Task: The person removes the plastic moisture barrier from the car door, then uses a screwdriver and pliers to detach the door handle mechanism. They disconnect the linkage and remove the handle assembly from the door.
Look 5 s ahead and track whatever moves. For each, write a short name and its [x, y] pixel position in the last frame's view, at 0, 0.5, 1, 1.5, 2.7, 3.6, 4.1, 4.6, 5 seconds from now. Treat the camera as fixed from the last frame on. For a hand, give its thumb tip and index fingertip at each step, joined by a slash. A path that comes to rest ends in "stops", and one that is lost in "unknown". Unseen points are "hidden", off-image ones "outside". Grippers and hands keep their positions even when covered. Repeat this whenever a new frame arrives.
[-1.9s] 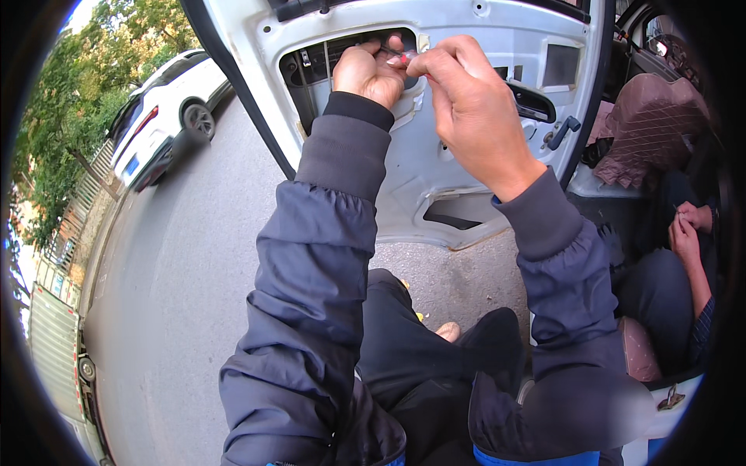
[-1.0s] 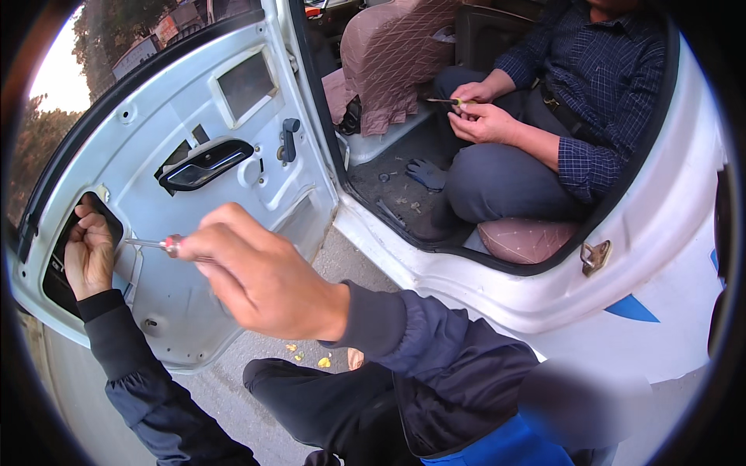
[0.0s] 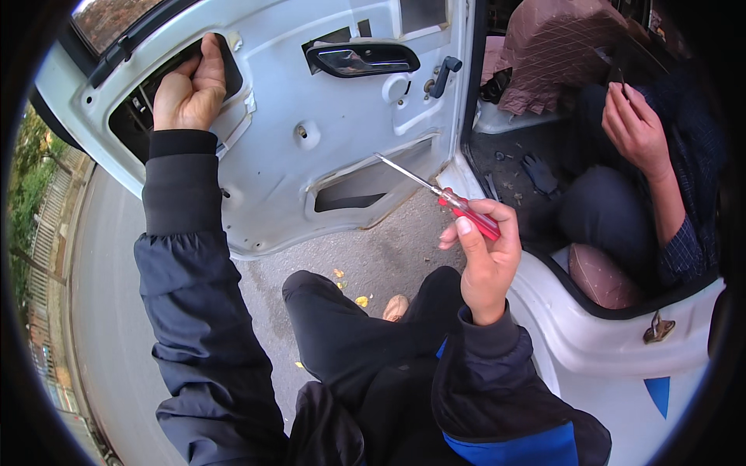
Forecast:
red-handled screwdriver: [450, 200] [433, 209] [458, 210] [427, 262] [487, 243] [344, 209] [359, 248] [387, 251] [313, 243]
left hand: [189, 60]/[198, 44] [183, 71]/[196, 55] [245, 152]/[272, 160] [383, 265]/[389, 284] [266, 265]/[280, 272] [166, 147]/[102, 142] [150, 170]/[87, 162] [114, 206]/[108, 213] [140, 199]/[78, 192]
right hand: [462, 222]/[467, 203] [447, 235]/[450, 217] [482, 224]/[479, 214] [406, 264]/[402, 244] [492, 222]/[483, 223] [362, 239]/[363, 197] [374, 268]/[381, 238] [434, 255]/[406, 231] [348, 301]/[347, 222]

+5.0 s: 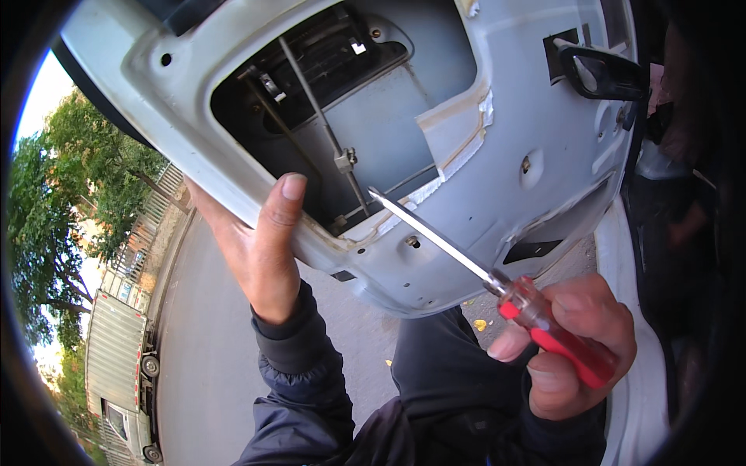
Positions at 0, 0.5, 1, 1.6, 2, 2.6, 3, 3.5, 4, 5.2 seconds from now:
red-handled screwdriver: [519, 301] [322, 179] [307, 157] [298, 161] [248, 182] [254, 178] [277, 186] [303, 178] [252, 187] [268, 166]
white car door: [513, 134] [518, 114] [525, 115] [529, 109] [432, 214] [473, 208] [453, 223] [527, 47] [534, 69] [533, 134]
left hand: [296, 177]/[213, 149] [210, 176]/[196, 135] [162, 162]/[201, 114] [159, 152]/[198, 92] [166, 147]/[202, 88] [177, 133]/[214, 85] [184, 133]/[224, 82] [172, 152]/[206, 95] [169, 155]/[201, 100] [238, 181]/[257, 160]
right hand: [530, 381]/[564, 288] [365, 238]/[340, 162] [333, 214]/[321, 132] [331, 213]/[325, 151] [230, 244]/[294, 249] [259, 205]/[311, 192] [311, 200]/[259, 187] [315, 188]/[368, 134] [314, 249]/[252, 182] [329, 261]/[316, 188]

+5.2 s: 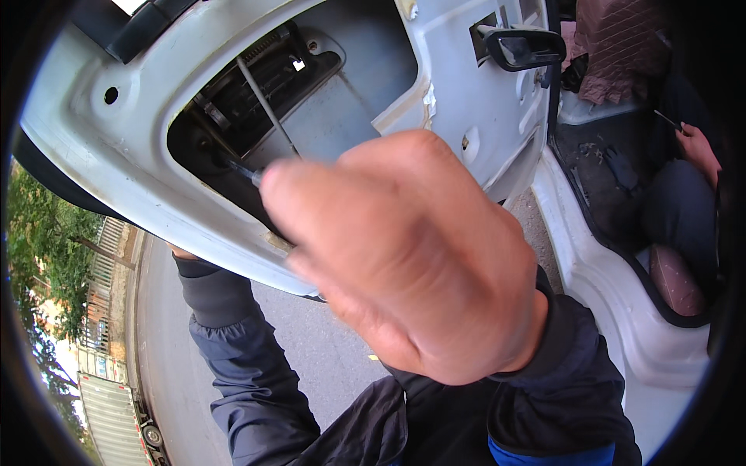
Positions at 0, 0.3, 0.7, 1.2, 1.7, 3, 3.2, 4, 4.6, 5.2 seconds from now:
red-handled screwdriver: [259, 178] [264, 173] [285, 193] [285, 190] [255, 171] [309, 190] [317, 196] [445, 129] [343, 88] hidden
white car door: [455, 111] [454, 88] [456, 111] [452, 108] [452, 102] [452, 107] [450, 107] [460, 98] [441, 176] [439, 112]
left hand: [188, 216]/[200, 192] [193, 221]/[204, 198] [195, 221]/[206, 200] [196, 224]/[205, 203] [199, 226]/[207, 207] [200, 230]/[202, 205] [199, 230]/[202, 207] [202, 185]/[208, 163] [207, 152]/[213, 131] [226, 188]/[219, 166]
right hand: [325, 252]/[313, 185] [325, 254]/[300, 194] [314, 260]/[312, 186] [312, 252]/[301, 195] [313, 250]/[296, 153] [333, 254]/[344, 232] [365, 246]/[354, 223] [250, 138]/[267, 140] [295, 102]/[277, 96] [235, 151]/[249, 144]

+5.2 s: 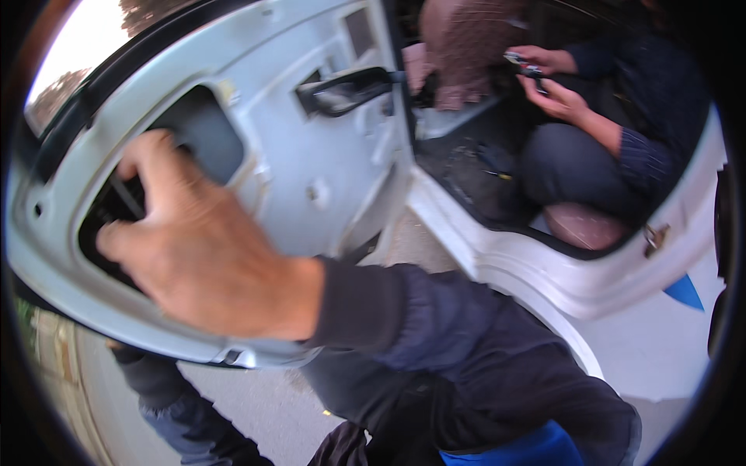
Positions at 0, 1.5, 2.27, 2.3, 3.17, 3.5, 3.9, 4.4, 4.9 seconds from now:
red-handled screwdriver: hidden hidden hidden hidden [381, 192] [436, 214] [457, 236] [471, 231] [451, 232]
small metal screw: hidden hidden hidden hidden [299, 193] [397, 208] hidden hidden hidden
left hand: [131, 282]/[121, 262] [147, 302]/[131, 282] [146, 297]/[135, 277] [143, 295]/[134, 276] [124, 313]/[129, 295] unknown
right hand: [125, 247]/[134, 239] [125, 238]/[116, 228] [129, 241]/[115, 227] [130, 242]/[116, 227] [321, 201]/[316, 181] [400, 218]/[407, 207] [432, 231]/[427, 224] [447, 226]/[445, 222] [452, 205]/[451, 197]

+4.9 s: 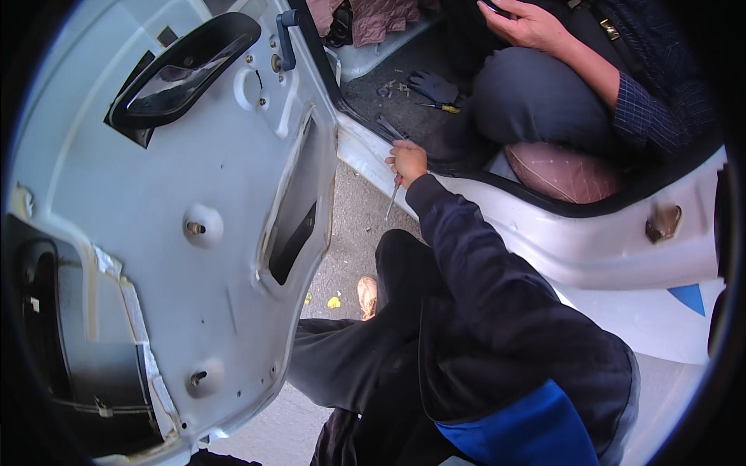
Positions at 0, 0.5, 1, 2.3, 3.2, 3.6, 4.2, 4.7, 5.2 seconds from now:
red-handled screwdriver: [397, 182] [372, 197] [199, 307] hidden hidden hidden hidden hidden hidden
white car door: hidden hidden [127, 237] [139, 333] stops
black exterior door handle assembly: hidden hidden [55, 279] [46, 277] [38, 310] [39, 308] hidden [40, 307] [38, 309]
right hand: [392, 151]/[391, 142] [388, 169]/[382, 159] [178, 304]/[117, 294] [39, 293]/[26, 278] [28, 274]/[28, 269] unknown

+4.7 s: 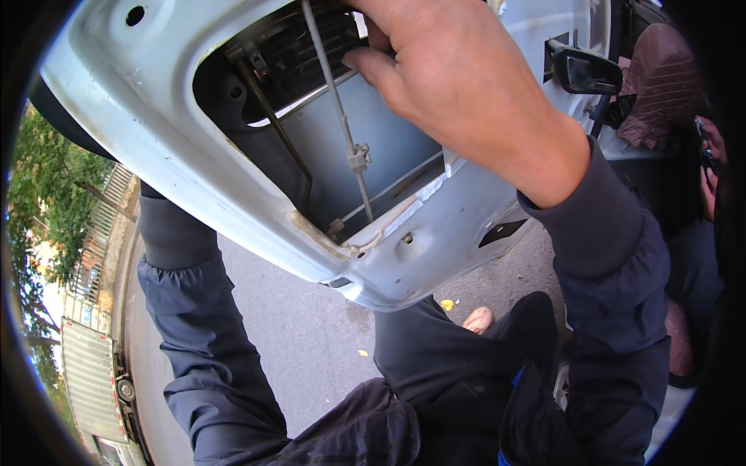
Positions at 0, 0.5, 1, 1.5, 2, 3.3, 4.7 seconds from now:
red-handled screwdriver: hidden hidden hidden [404, 64] [437, 183] hidden hidden
black exterior door handle assembly: [297, 61] [294, 60] [289, 56] [279, 63] [276, 60] [266, 71] [264, 62]
left hand: [152, 144]/[171, 110] [153, 138]/[175, 102] [159, 151]/[180, 115] [162, 141]/[183, 105] [170, 115]/[194, 81] [178, 115]/[205, 80] [173, 133]/[200, 95]
right hand: [368, 46]/[354, 18] [367, 44]/[353, 16] [347, 63]/[347, 30] [388, 104]/[375, 96] [276, 107]/[279, 101] [280, 115]/[296, 109] [284, 89]/[313, 78]

